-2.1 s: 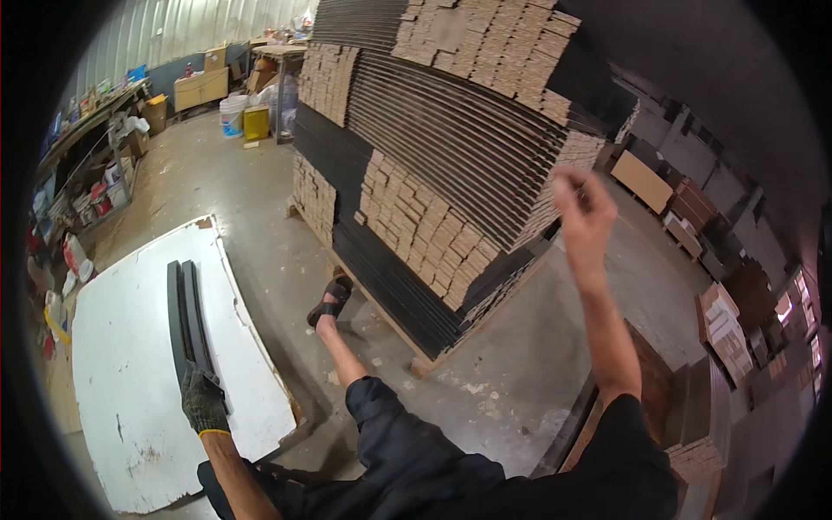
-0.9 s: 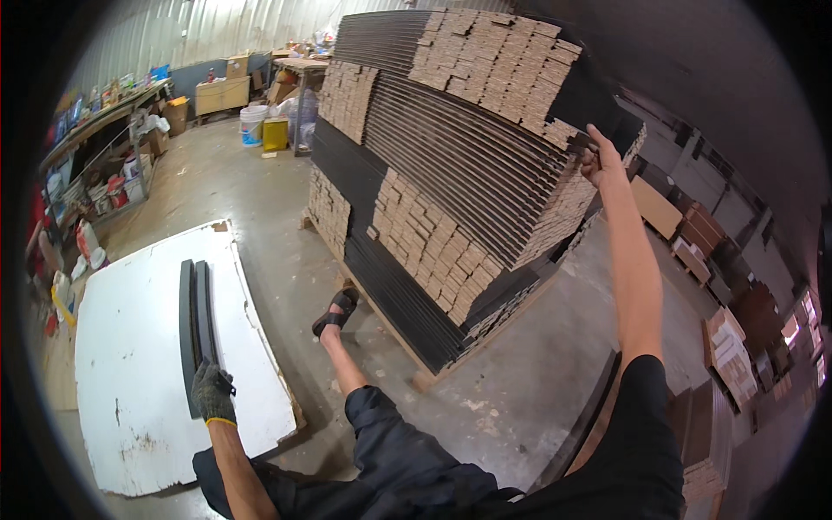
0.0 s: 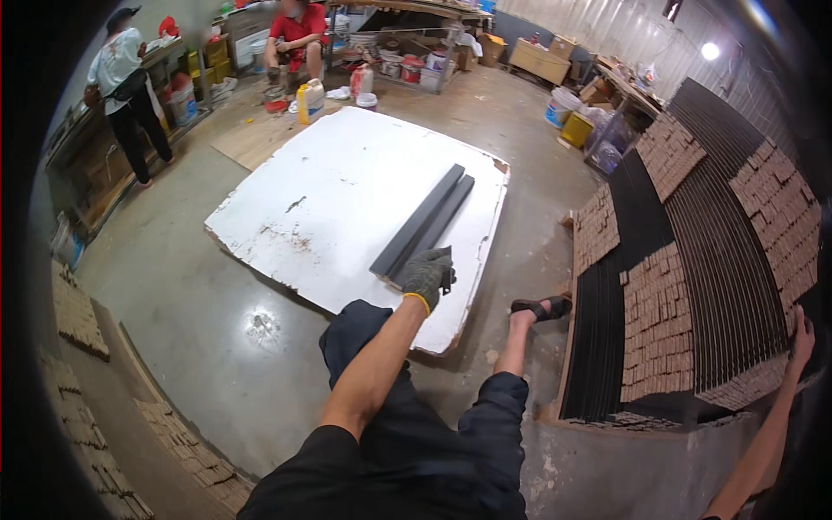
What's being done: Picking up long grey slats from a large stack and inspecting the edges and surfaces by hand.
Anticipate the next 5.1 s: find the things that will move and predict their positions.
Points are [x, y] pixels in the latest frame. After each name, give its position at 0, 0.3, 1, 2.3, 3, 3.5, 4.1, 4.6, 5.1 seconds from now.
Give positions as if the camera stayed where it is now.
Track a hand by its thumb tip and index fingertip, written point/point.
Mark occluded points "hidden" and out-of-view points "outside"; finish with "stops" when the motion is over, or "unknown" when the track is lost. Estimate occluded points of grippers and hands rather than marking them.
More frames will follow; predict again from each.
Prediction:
long grey slat: [798, 316] [798, 320] [798, 324] [636, 346] [569, 346] [470, 240] [491, 314] [481, 325] [491, 334]
small dark scraper blade: [445, 252] hidden hidden hidden hidden [385, 216] [375, 202] [399, 207] [428, 218]
left hand: [449, 257]/[449, 249] [444, 259]/[444, 253] [416, 255]/[421, 243] [427, 261]/[424, 268] [397, 243]/[400, 233] [390, 218]/[392, 216] [376, 217]/[375, 201] [397, 214]/[398, 207] [425, 226]/[430, 219]
right hand: [796, 302]/[806, 316] [804, 318]/[805, 330] [804, 322]/[801, 323] [592, 479]/[604, 436] [600, 375]/[562, 365] [505, 258]/[481, 267] [508, 305]/[484, 318] [513, 327]/[484, 336] [514, 328]/[485, 336]

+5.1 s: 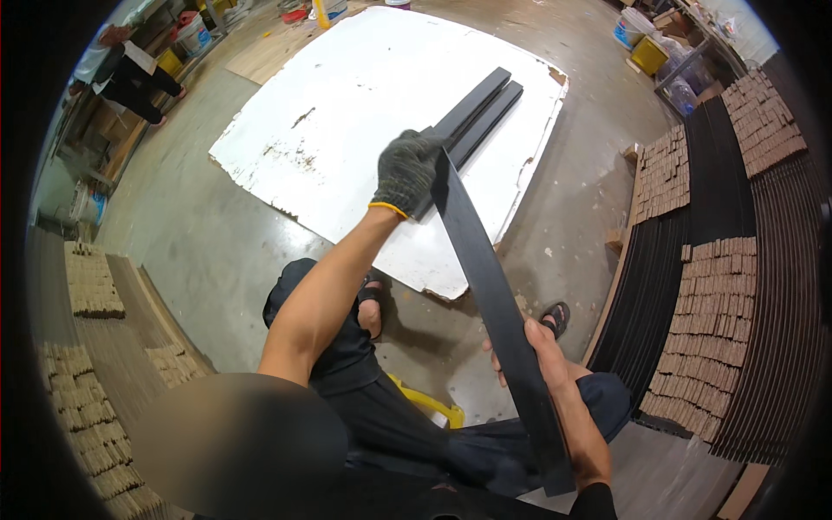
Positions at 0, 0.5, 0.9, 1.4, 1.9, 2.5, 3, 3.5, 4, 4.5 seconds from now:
long grey slat: [502, 316] [529, 308] [534, 311] [554, 293] [552, 299] [599, 284] [584, 286] [582, 294] [589, 295] [573, 293]
small dark scraper blade: [439, 140] [543, 275] [543, 259] [552, 297] [559, 336] [534, 338] [547, 389] [541, 410] [528, 266] [461, 139]
left hand: [434, 150]/[442, 141] [519, 282]/[540, 268] [522, 264]/[542, 255] [504, 407]/[540, 407] [529, 342]/[557, 334] [507, 351]/[536, 341] [511, 384]/[543, 389] [507, 412]/[542, 408] [514, 280]/[529, 270] [452, 154]/[455, 140]
right hand: [532, 318]/[495, 313] [548, 285]/[510, 293] [552, 276]/[517, 281] [579, 258]/[550, 247] [587, 244]/[554, 237] [621, 254]/[601, 240] [623, 242]/[595, 231] [623, 244]/[599, 236] [609, 254]/[588, 249] [581, 301]/[560, 280]

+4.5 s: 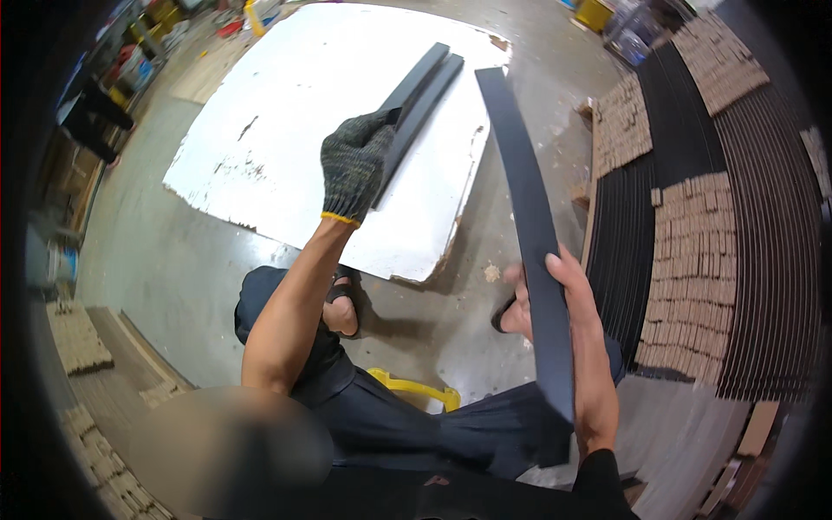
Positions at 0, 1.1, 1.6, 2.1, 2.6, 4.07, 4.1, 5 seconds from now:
long grey slat: [539, 253] [494, 269] [473, 274] [505, 257] [516, 271] [532, 259] [535, 260] [562, 238]
small dark scraper blade: [394, 114] hidden hidden [467, 173] [526, 270] hidden hidden [485, 264]
left hand: [386, 132]/[388, 117] [431, 170]/[445, 160] [374, 116]/[378, 107] [454, 190]/[474, 176] [494, 279]/[520, 264] [485, 406]/[521, 398] [481, 412]/[516, 406] [473, 291]/[484, 272]
right hand: [548, 260]/[524, 242] [535, 281]/[489, 278] [518, 297]/[472, 292] [537, 259]/[491, 264] [534, 253]/[498, 257] [575, 183]/[535, 184] [579, 182]/[541, 182] [611, 186]/[580, 177]

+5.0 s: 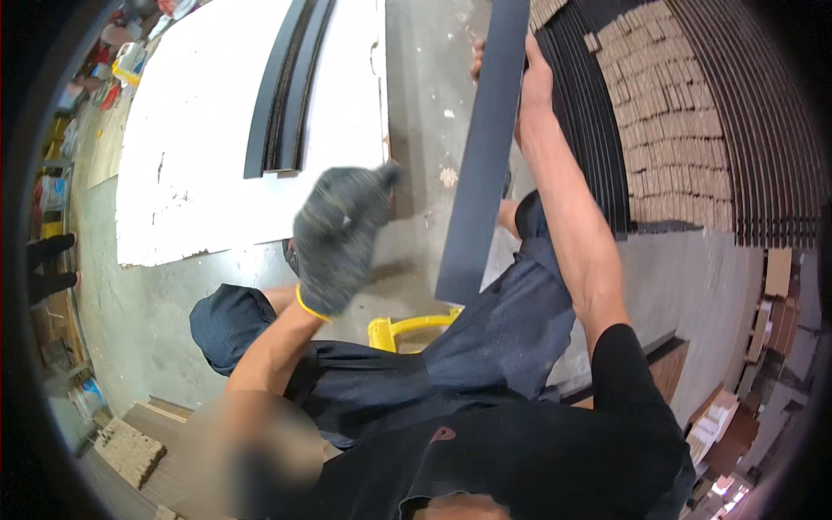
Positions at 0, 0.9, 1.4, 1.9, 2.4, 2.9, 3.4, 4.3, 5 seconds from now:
long grey slat: [495, 110] [434, 140] [308, 166] [309, 121] [292, 76] stops
small dark scraper blade: [393, 172] [359, 136] [260, 107] [234, 94] [259, 107] [255, 111] [273, 99] [305, 81] [307, 92]
left hand: [392, 208]/[394, 181] [359, 151]/[371, 144] [256, 111]/[263, 108] [231, 106]/[238, 104] [253, 123]/[257, 116] [251, 126]/[255, 123] [249, 99]/[252, 92] [315, 93]/[318, 79] [315, 97]/[320, 86]
right hand: [524, 34]/[482, 37] [451, 80]/[413, 107] [363, 190]/[352, 197] [350, 164]/[359, 155] [302, 99]/[320, 96] [304, 104]/[315, 101] [385, 170]/[386, 170] unknown

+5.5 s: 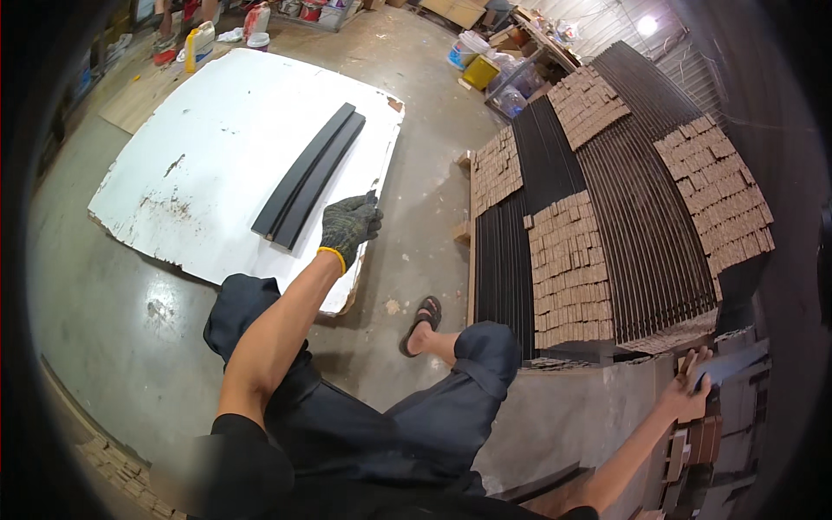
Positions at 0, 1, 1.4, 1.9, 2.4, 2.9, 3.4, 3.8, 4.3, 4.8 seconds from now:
long grey slat: [731, 363] [500, 273] [418, 313] [413, 325] [420, 323] [430, 321] [420, 330] stops
small dark scraper blade: [372, 195] [342, 170] [339, 167] [339, 175] hidden hidden hidden [349, 180] [360, 192] [352, 184]
left hand: [373, 204]/[373, 202] [344, 185]/[346, 182] [335, 177]/[334, 170] [334, 182]/[335, 175] [372, 219]/[385, 203] [412, 281]/[423, 268] [339, 178]/[340, 170] [344, 187]/[345, 184] [342, 196]/[349, 194] [345, 192]/[346, 187]
right hand: [715, 369]/[714, 351] [531, 314]/[487, 323] [466, 338]/[427, 347] [468, 357]/[428, 367] [463, 348]/[429, 360] [469, 343]/[436, 357] [479, 369]/[441, 386] stops

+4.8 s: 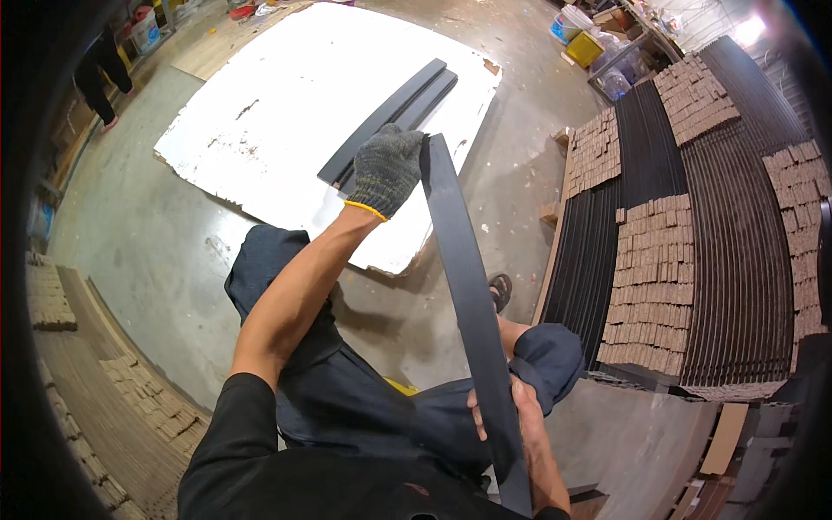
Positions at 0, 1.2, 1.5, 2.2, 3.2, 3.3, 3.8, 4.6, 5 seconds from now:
long grey slat: [477, 318] [494, 275] [510, 255] [526, 249] [501, 295] [499, 294] [500, 297] [509, 306] [510, 308]
small dark scraper blade: [424, 136] [512, 263] [499, 232] [461, 155] [516, 274] [511, 262] [485, 204] [477, 199] [478, 205]
left hand: [414, 145]/[418, 140] [485, 275]/[509, 264] [462, 399]/[495, 397] [446, 166]/[454, 154] [488, 283]/[511, 268] [489, 279]/[513, 265] [458, 197]/[472, 193] [452, 201]/[468, 193] [455, 208]/[471, 200]
right hand: [524, 377]/[479, 383] [522, 216]/[491, 206] [545, 215]/[516, 200] [511, 258]/[522, 234] [498, 336]/[505, 307] [501, 336]/[506, 311] [506, 352]/[509, 320] [516, 359]/[519, 329] [518, 363]/[520, 335]

